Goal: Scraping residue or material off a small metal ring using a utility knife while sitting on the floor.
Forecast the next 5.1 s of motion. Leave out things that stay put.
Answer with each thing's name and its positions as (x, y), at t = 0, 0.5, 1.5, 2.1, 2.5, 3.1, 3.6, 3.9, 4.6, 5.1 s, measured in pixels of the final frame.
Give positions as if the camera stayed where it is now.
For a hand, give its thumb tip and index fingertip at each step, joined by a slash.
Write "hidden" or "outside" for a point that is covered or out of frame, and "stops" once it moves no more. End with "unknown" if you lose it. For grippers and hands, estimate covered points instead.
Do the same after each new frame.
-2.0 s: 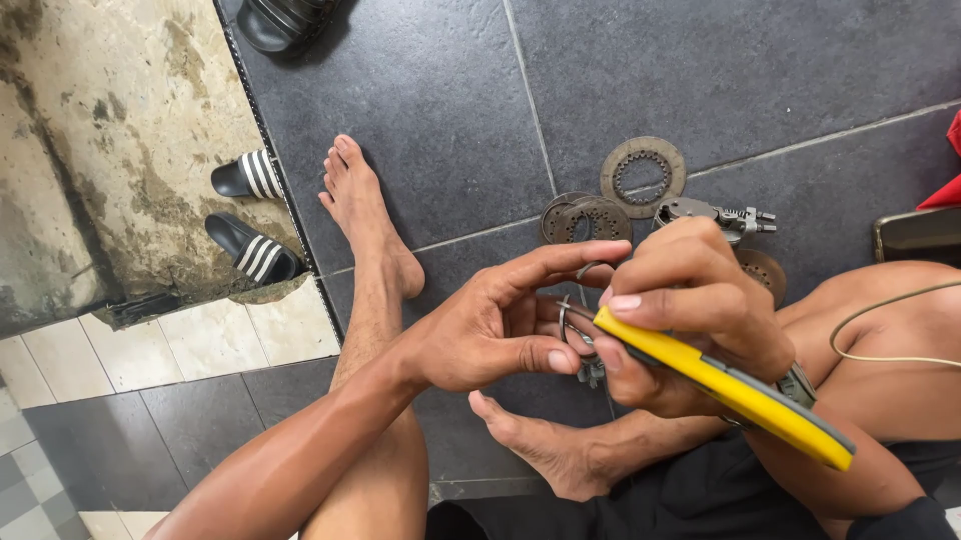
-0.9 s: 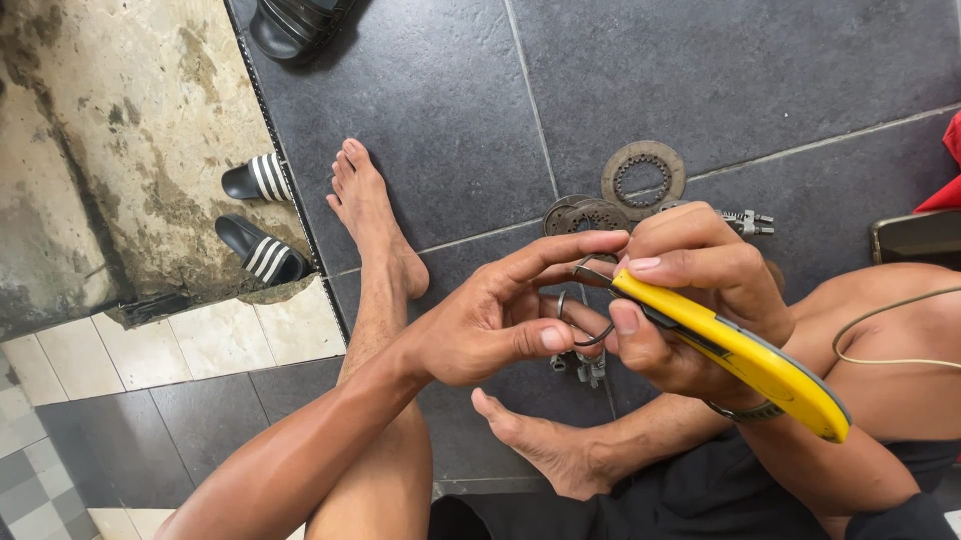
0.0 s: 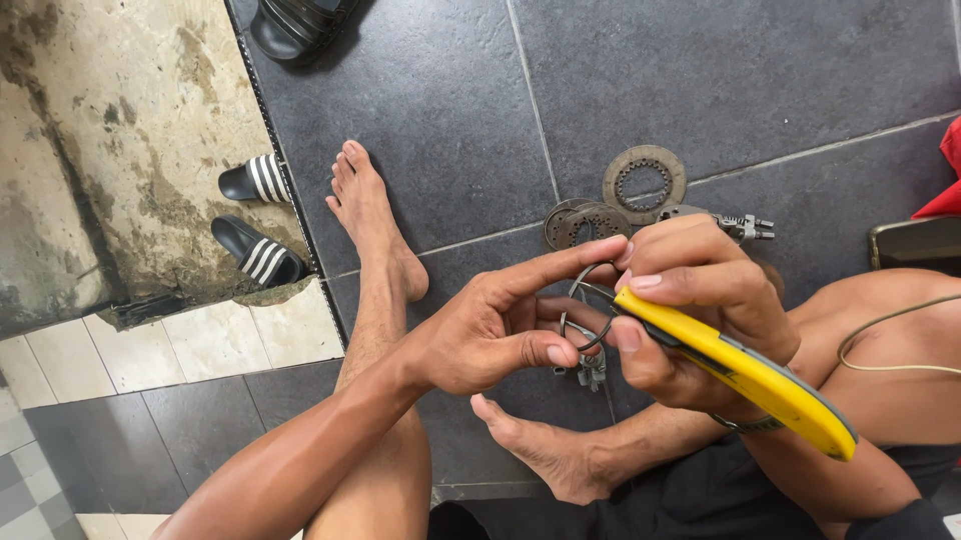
yellow and grey utility knife: (733, 364) (735, 370) (728, 370) (721, 372) (716, 381) (732, 369) (755, 347) (752, 320) (682, 323) (675, 328)
left hand: (575, 361)/(612, 245) (574, 361)/(612, 247) (573, 358)/(614, 246) (572, 357)/(614, 254) (573, 358)/(613, 255) (571, 356)/(610, 253) (569, 348)/(609, 241) (571, 348)/(600, 226) (579, 346)/(591, 251) (581, 328)/(599, 282)
right hand: (619, 318)/(655, 283) (616, 326)/(654, 291) (613, 320)/(651, 295) (609, 319)/(645, 296) (607, 322)/(646, 301) (619, 311)/(661, 286) (659, 297)/(708, 259) (671, 253)/(691, 211) (587, 276)/(589, 245) (585, 273)/(586, 252)

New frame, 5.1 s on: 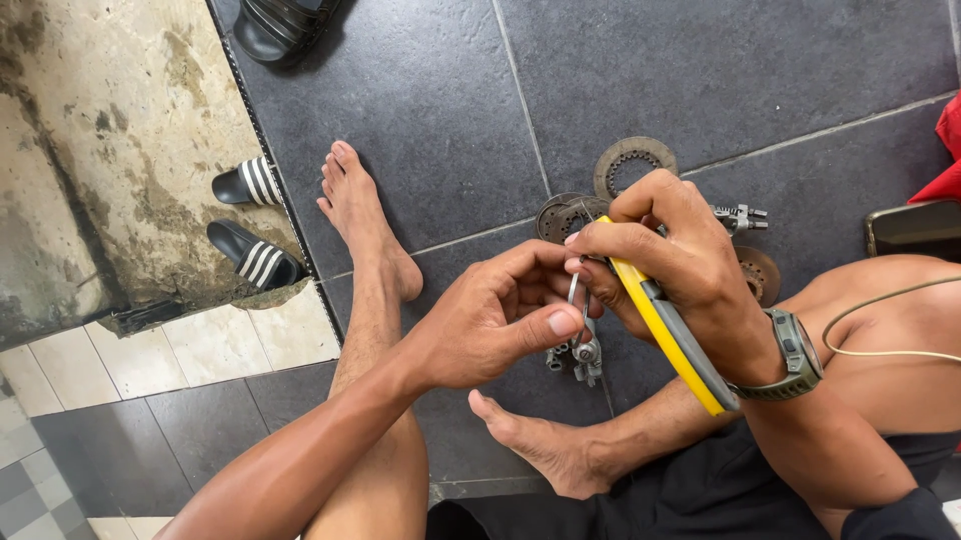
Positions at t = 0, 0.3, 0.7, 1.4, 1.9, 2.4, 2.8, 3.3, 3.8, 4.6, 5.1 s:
yellow and grey utility knife: (667, 321) (661, 322) (709, 313) (735, 313) (712, 311) (703, 315) (701, 326) (705, 320) (703, 328) (702, 334) (703, 340)
thin metal ring: (578, 303) (578, 300) (562, 293) (540, 291) (544, 296) stops
left hand: (571, 323)/(589, 276) (568, 330)/(590, 269) (555, 313)/(580, 248) (510, 259)/(559, 270) (540, 267)/(550, 286) (554, 272)/(548, 290) (561, 277)/(550, 293) stops
right hand: (575, 267)/(574, 246) (573, 263)/(571, 248) (597, 269)/(593, 231) (613, 297)/(627, 251) (595, 304)/(604, 265) (590, 304)/(595, 275) (588, 305)/(591, 277) (589, 307)/(598, 273) (587, 308)/(596, 277) stops

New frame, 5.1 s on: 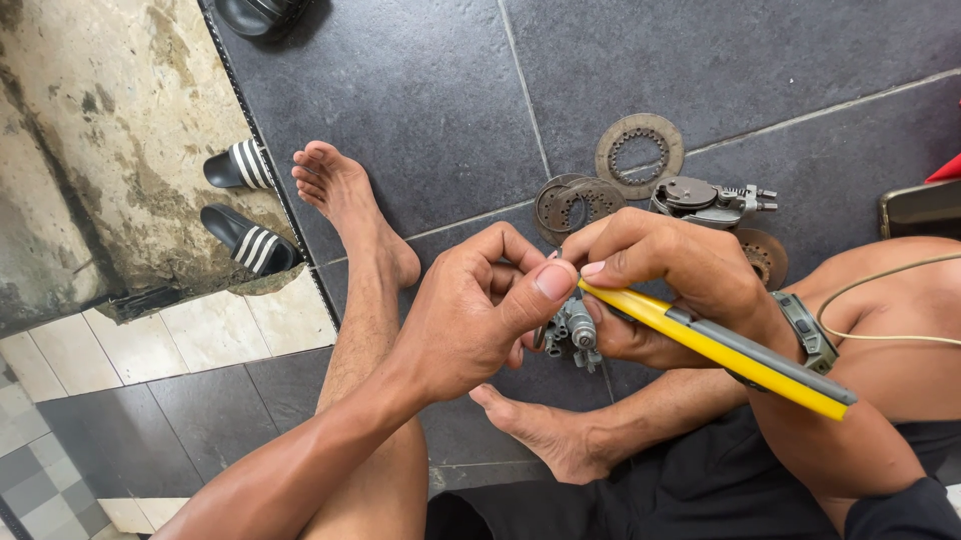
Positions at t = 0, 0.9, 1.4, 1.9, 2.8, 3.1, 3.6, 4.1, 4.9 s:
left hand: (561, 279)/(541, 290) (554, 268)/(551, 266) (556, 267)/(553, 269) (558, 269)/(551, 270) (553, 267)/(546, 268) (546, 261)/(541, 266) (545, 260)/(540, 267) (531, 249)/(537, 270) (530, 255)/(539, 275)
right hand: (586, 307)/(597, 278) (589, 301)/(595, 261) (585, 299)/(598, 254) (582, 310)/(597, 276) (587, 336)/(586, 299) (581, 327)/(580, 297) (576, 325)/(596, 291) (577, 322)/(600, 291) (579, 324)/(602, 299)

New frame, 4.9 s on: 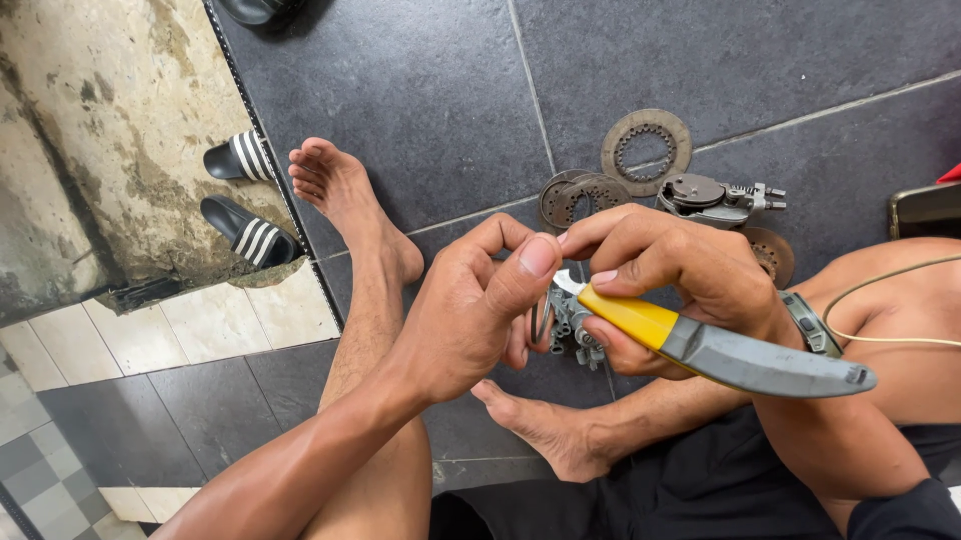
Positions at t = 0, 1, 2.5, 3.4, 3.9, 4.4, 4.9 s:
yellow and grey utility knife: (713, 347) (685, 351) (682, 354) (684, 356) (687, 350) (684, 351) (680, 354)
left hand: (540, 249)/(547, 270) (532, 267)/(530, 284) (533, 269)/(528, 276) stops
right hand: (587, 321)/(613, 296) (570, 335)/(585, 310) (561, 335)/(592, 318) (565, 336)/(585, 309) (564, 328)/(596, 308) (562, 328)/(594, 310) (561, 340)/(587, 314)

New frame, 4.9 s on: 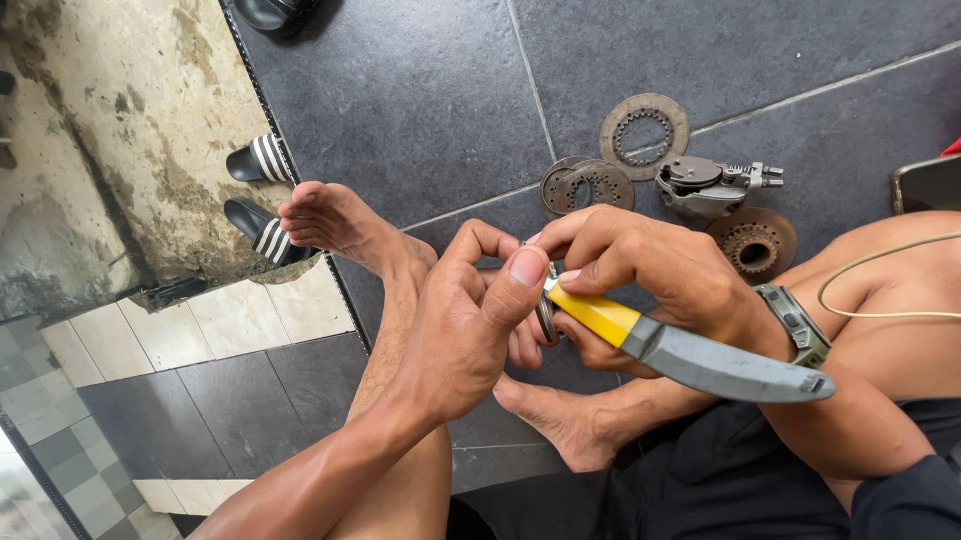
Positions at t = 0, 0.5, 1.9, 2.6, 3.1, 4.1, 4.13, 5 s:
yellow and grey utility knife: (677, 347) (680, 340) (682, 330) stops
left hand: (530, 263)/(525, 268) (533, 254)/(529, 266) (538, 252)/(533, 272) (539, 250)/(533, 269) (544, 253)/(532, 266) (540, 252)/(540, 265) (540, 252)/(540, 265) (539, 246)/(540, 252)
right hand: (560, 334)/(583, 307) (561, 324)/(591, 297) (567, 320)/(588, 289) (569, 326)/(584, 293) (569, 324)/(582, 291) (565, 317)/(584, 285) (565, 317)/(584, 281) (564, 315)/(586, 289)

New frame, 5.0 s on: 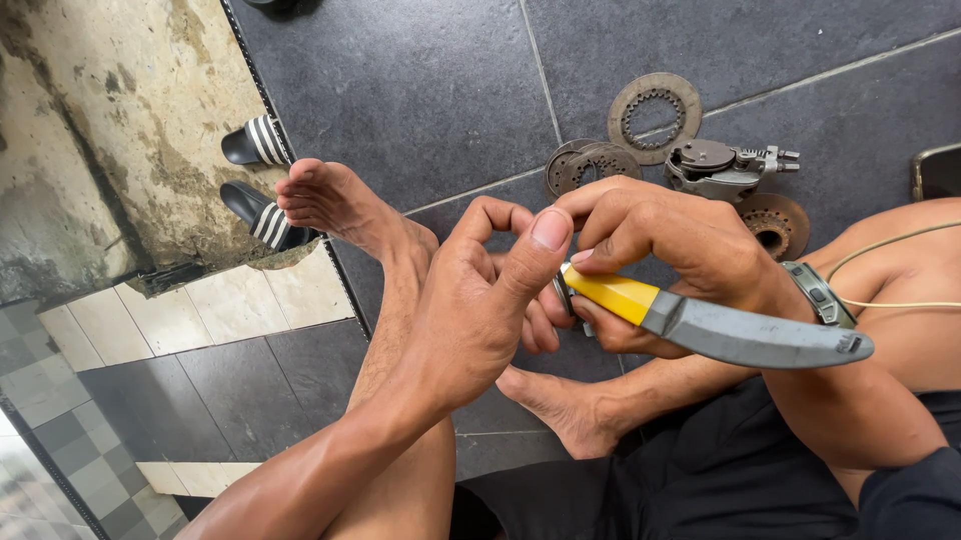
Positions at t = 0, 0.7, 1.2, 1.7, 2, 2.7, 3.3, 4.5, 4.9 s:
yellow and grey utility knife: (700, 321) (702, 321) (706, 319) (704, 321) (702, 318) (711, 319) (708, 312) (718, 319) (719, 314)
thin metal ring: (562, 278) (563, 279) (563, 278) (564, 279) (563, 278) (567, 283) (566, 281) (540, 277) (528, 271)
left hand: (545, 231)/(546, 237) (550, 231)/(543, 242) (549, 233)/(543, 242) (549, 234)/(543, 248) (546, 234)/(543, 247) (556, 236)/(543, 252) (554, 238)/(541, 248) (513, 218)/(535, 249) (497, 213)/(539, 232)

